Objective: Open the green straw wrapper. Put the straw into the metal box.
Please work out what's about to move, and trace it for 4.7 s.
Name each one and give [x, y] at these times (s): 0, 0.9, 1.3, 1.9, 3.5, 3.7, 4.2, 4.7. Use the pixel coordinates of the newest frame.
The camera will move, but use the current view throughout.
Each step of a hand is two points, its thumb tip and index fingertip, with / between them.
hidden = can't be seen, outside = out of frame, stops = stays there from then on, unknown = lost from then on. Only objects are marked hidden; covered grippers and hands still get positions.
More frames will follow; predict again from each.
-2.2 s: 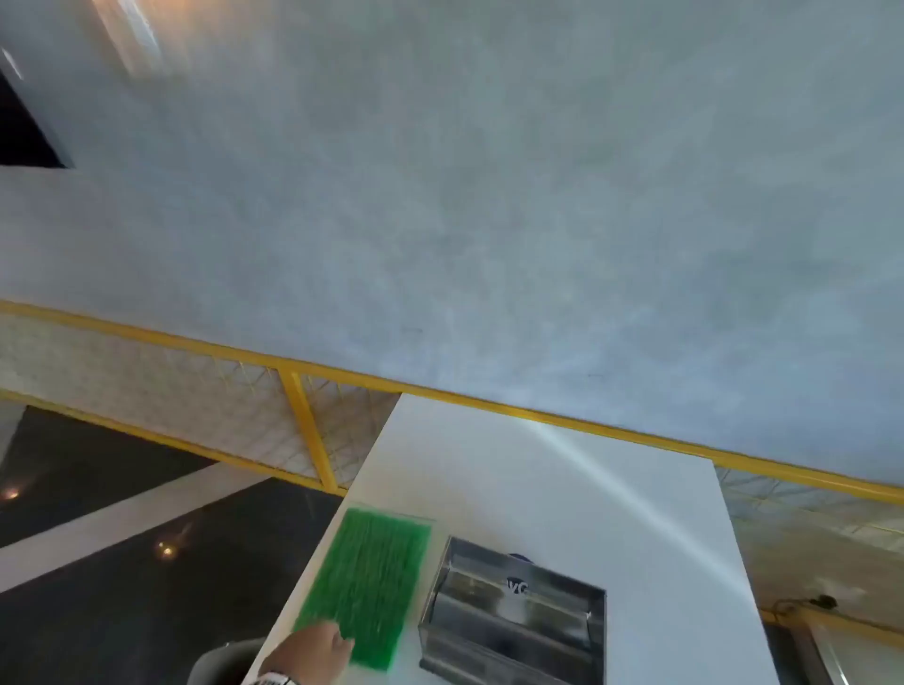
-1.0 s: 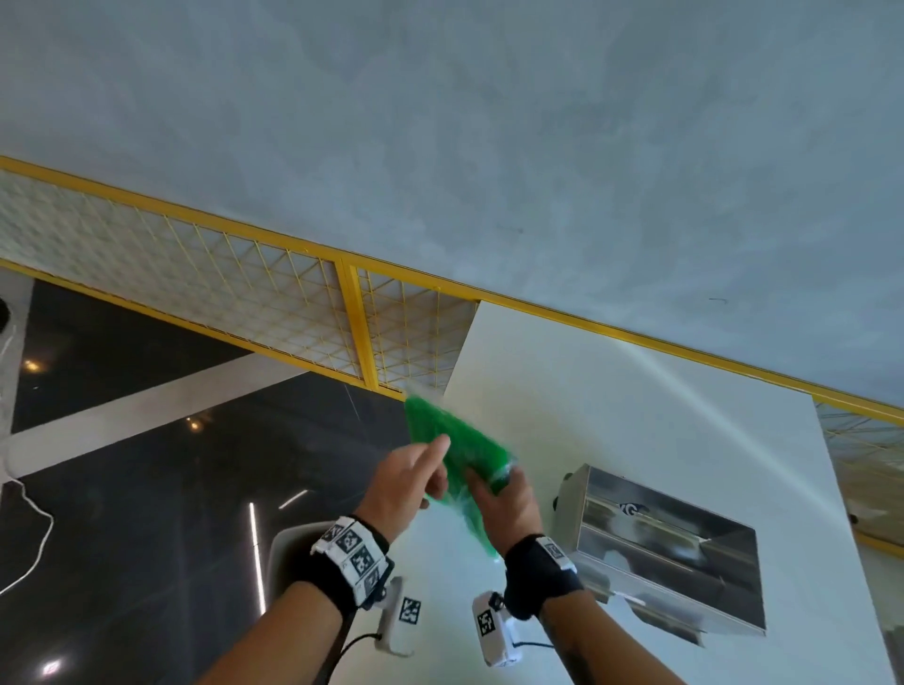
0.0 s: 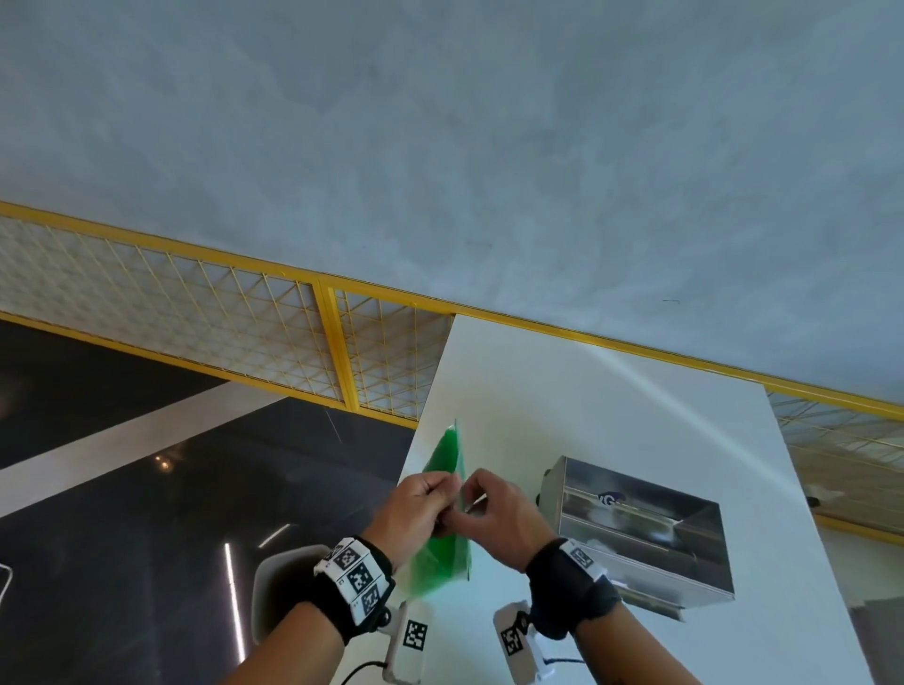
clear plastic zip bag: [444, 508] [443, 517] [454, 536] [466, 518] [471, 561] [471, 564] [486, 572] hidden
bunch of green straws: [442, 506] [442, 517] [454, 528] [463, 515] [477, 535] [474, 533] [490, 520] hidden
left hand: [464, 472]/[452, 509] [455, 485]/[450, 513] [389, 501]/[359, 523] [475, 577]/[458, 470] [474, 580]/[481, 509] [469, 581]/[457, 534] [499, 561]/[477, 555] unknown
right hand: [443, 515]/[470, 510] [467, 490]/[465, 520] [530, 511]/[562, 526] [459, 584]/[464, 493] [468, 559]/[469, 537] [472, 553]/[471, 527] [512, 558]/[512, 538] unknown

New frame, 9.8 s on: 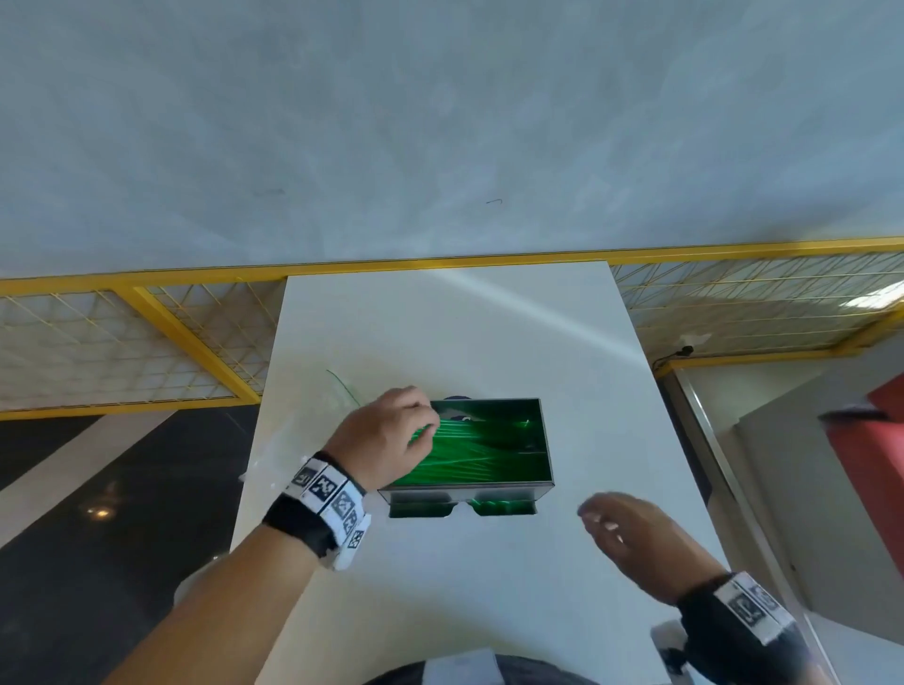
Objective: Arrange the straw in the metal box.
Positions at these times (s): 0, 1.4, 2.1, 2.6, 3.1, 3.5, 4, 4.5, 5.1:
bunch of green straws: hidden [471, 451] [471, 448] [454, 447] [445, 450] [446, 451] [457, 444] stops

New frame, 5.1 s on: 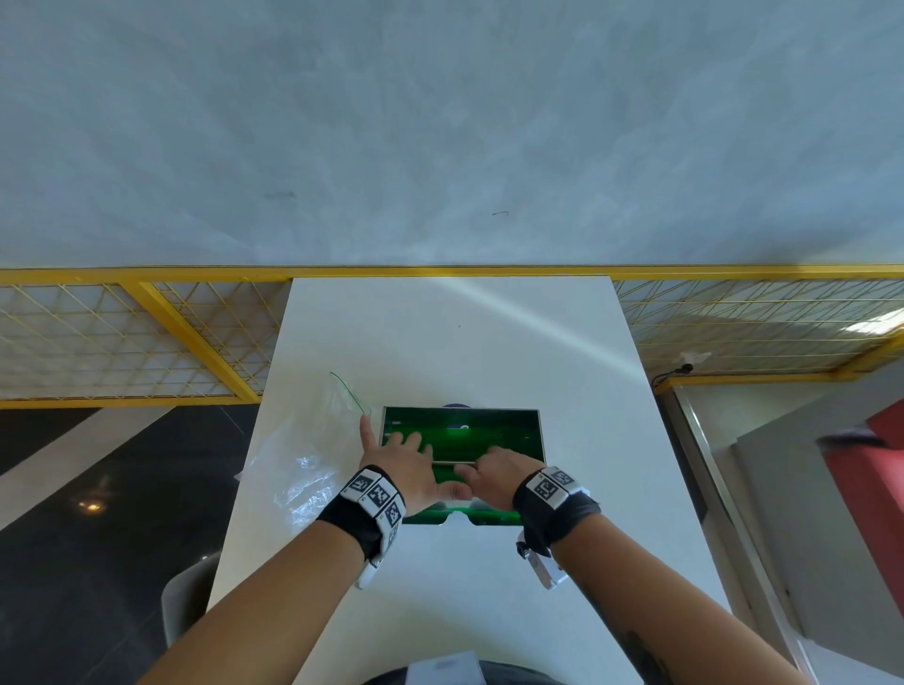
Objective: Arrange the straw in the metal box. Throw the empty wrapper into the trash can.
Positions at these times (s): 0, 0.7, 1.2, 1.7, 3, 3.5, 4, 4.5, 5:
left hand: [478, 482]/[431, 450] [470, 467]/[433, 482] [445, 472]/[435, 487] [453, 481]/[424, 506] [450, 471]/[421, 503] [452, 457]/[424, 493] [444, 438]/[426, 431] [434, 468]/[428, 475] [439, 485]/[430, 496]
right hand: [464, 470]/[478, 486] [471, 467]/[489, 485] [482, 478]/[484, 487] [469, 488]/[497, 514] [473, 484]/[501, 505] [475, 465]/[496, 492] [473, 447]/[486, 474] [483, 471]/[495, 489] [484, 498]/[491, 500]

